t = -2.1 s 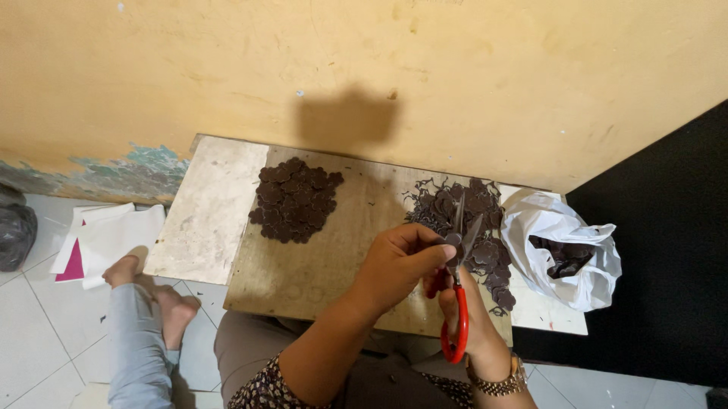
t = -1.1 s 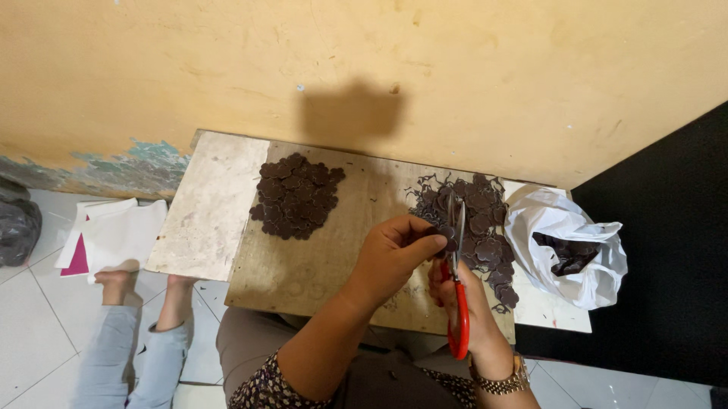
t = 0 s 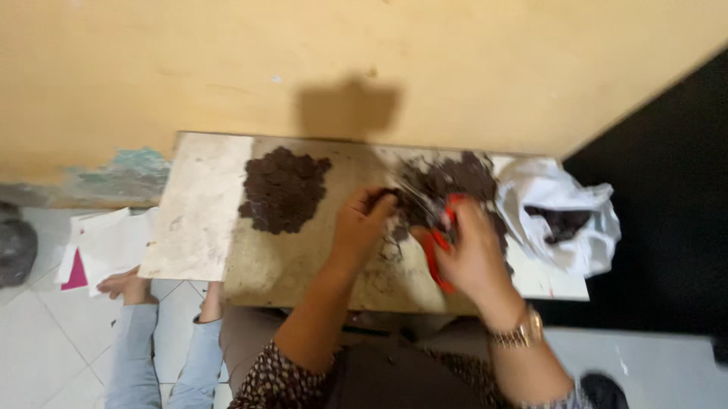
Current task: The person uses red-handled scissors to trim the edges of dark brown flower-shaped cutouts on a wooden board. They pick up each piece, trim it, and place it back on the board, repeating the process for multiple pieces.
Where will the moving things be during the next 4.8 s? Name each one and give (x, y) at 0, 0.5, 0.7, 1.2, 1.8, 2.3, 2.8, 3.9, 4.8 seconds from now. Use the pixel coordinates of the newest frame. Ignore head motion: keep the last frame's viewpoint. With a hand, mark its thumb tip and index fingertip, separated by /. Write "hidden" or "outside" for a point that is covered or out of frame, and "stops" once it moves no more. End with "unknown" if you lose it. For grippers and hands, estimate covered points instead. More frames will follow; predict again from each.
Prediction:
red-handled scissors: (438, 222) (408, 184) (402, 184) (404, 197) (429, 232) (502, 241) (504, 236) (497, 242) (489, 234)
dark brown flower cutout: (384, 198) (358, 237) (360, 231) (364, 233) (365, 240) (396, 214) (420, 218) (390, 217) (389, 213)
left hand: (387, 208)/(389, 202) (366, 234)/(356, 216) (364, 235)/(358, 219) (369, 241)/(360, 232) (366, 242)/(363, 237) (394, 219)/(390, 209) (424, 222)/(420, 213) (403, 224)/(389, 205) (401, 218)/(389, 206)
right hand: (425, 231)/(446, 214) (416, 198)/(426, 173) (416, 199)/(421, 173) (414, 206)/(420, 186) (421, 242)/(435, 238) (482, 240)/(484, 246) (485, 236)/(488, 240) (479, 240)/(482, 243) (470, 236)/(476, 237)

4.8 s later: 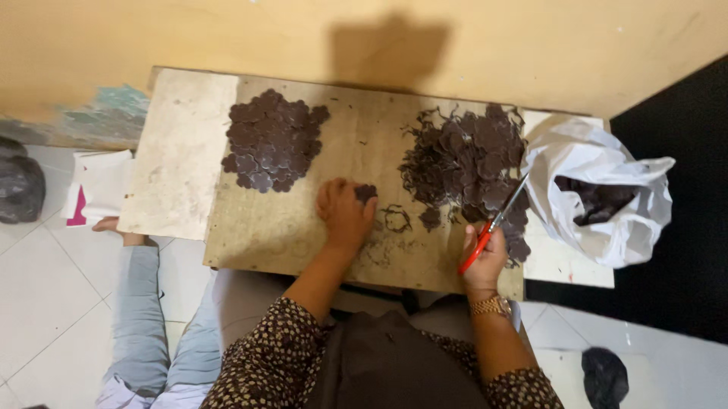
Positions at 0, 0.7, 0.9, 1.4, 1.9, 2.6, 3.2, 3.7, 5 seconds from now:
red-handled scissors: (493, 226) (487, 230) (490, 228) (489, 220) (486, 222) (470, 239) (462, 240) (452, 238) (471, 229)
dark brown flower cutout: (365, 193) (268, 166) hidden hidden hidden hidden hidden hidden hidden
dark brown flower cutout: hidden hidden hidden hidden (435, 186) (396, 202) (385, 203) (373, 202) (391, 230)
left hand: (381, 200)/(366, 184) (330, 192)/(282, 165) (390, 224)/(361, 182) (460, 189)/(447, 170) (441, 181)/(436, 175) (401, 215)/(391, 188) (384, 216)/(374, 190) (374, 215)/(362, 190) (388, 263)/(368, 215)
right hand: (468, 228)/(476, 229) (462, 232)/(470, 234) (464, 228)/(472, 231) (466, 221)/(472, 227) (463, 222)/(471, 228) (449, 236)/(458, 242) (441, 242)/(451, 244) (435, 239)/(443, 240) (419, 243)/(435, 232)

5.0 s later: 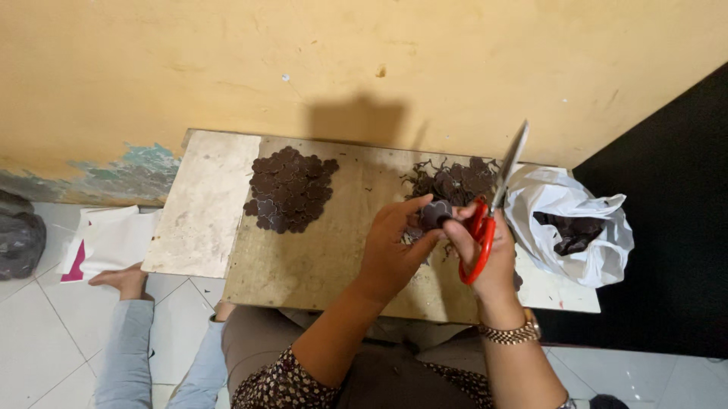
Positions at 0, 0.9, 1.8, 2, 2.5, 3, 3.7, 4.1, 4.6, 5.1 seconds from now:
red-handled scissors: (491, 211) (491, 214) (504, 216) (501, 218) (509, 225) (512, 219) (512, 222) (518, 228) (511, 225) (506, 230)
dark brown flower cutout: (435, 215) (443, 217) (452, 222) (451, 224) (455, 230) (455, 228) (458, 227) (461, 226) (448, 233) (449, 223)
left hand: (435, 237)/(420, 201) (431, 222)/(431, 221) (428, 239)/(426, 232) (426, 241)/(424, 234) (426, 242)/(428, 237) (365, 333)/(398, 305) (356, 315)/(370, 269) (436, 244)/(432, 223) (415, 239)/(421, 230) (431, 234)/(434, 222)
right hand: (454, 225)/(465, 217) (453, 226)/(466, 222) (464, 226)/(476, 224) (462, 228)/(473, 225) (468, 236)/(482, 231) (477, 234)/(483, 230) (470, 233)/(485, 228) (472, 235)/(490, 231) (483, 230)/(473, 233) (459, 238)/(476, 237)

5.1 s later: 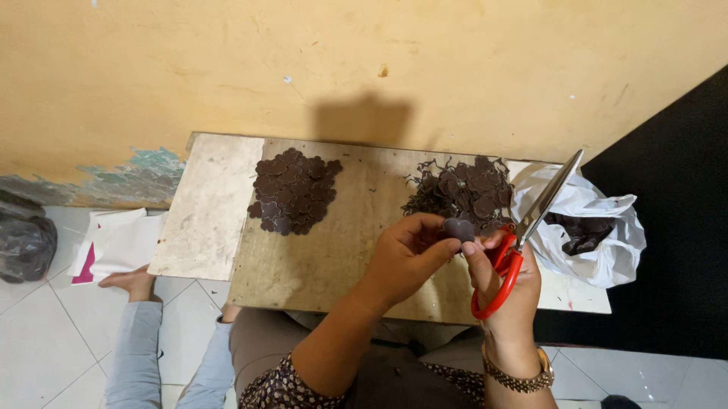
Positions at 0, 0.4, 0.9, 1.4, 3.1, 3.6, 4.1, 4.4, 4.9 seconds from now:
red-handled scissors: (519, 239) (507, 240) (491, 247) (463, 250) (505, 213) (507, 226) (550, 233) (539, 229) (547, 237)
dark brown flower cutout: (458, 231) (450, 230) (442, 215) (429, 217) (455, 213) (460, 222) (488, 226) (479, 221) (485, 223)
left hand: (440, 243)/(442, 230) (439, 232)/(444, 228) (428, 223)/(429, 218) (416, 220)/(411, 213) (169, 249)/(180, 227) (98, 263)/(129, 223) (454, 265)/(457, 251) (380, 269)/(381, 248) (459, 239)/(451, 206)
right hand: (469, 246)/(486, 245) (465, 248)/(476, 246) (469, 254)/(461, 245) (442, 260)/(441, 248) (469, 218)/(484, 217) (473, 230)/(488, 227) (502, 230)/(519, 229) (493, 228)/(509, 226) (496, 239)/(514, 235)

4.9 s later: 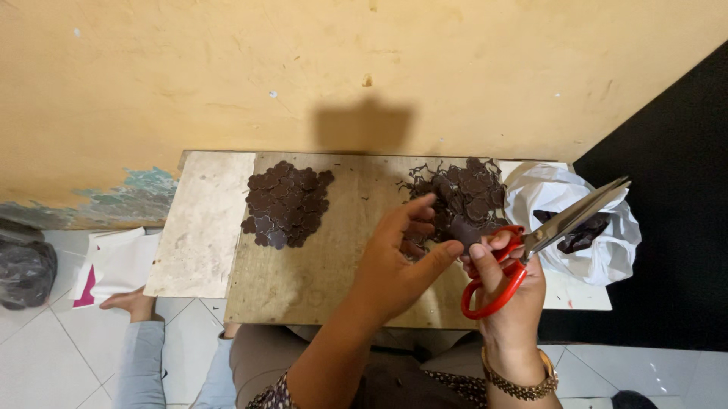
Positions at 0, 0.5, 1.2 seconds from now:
red-handled scissors: (529, 244) (453, 250) (436, 265)
dark brown flower cutout: (466, 233) (426, 216) (418, 215)
left hand: (437, 252)/(428, 219) (415, 222)/(415, 216) (414, 221)/(413, 218)
right hand: (478, 249)/(495, 243) (434, 259)/(427, 253) (418, 274)/(407, 261)

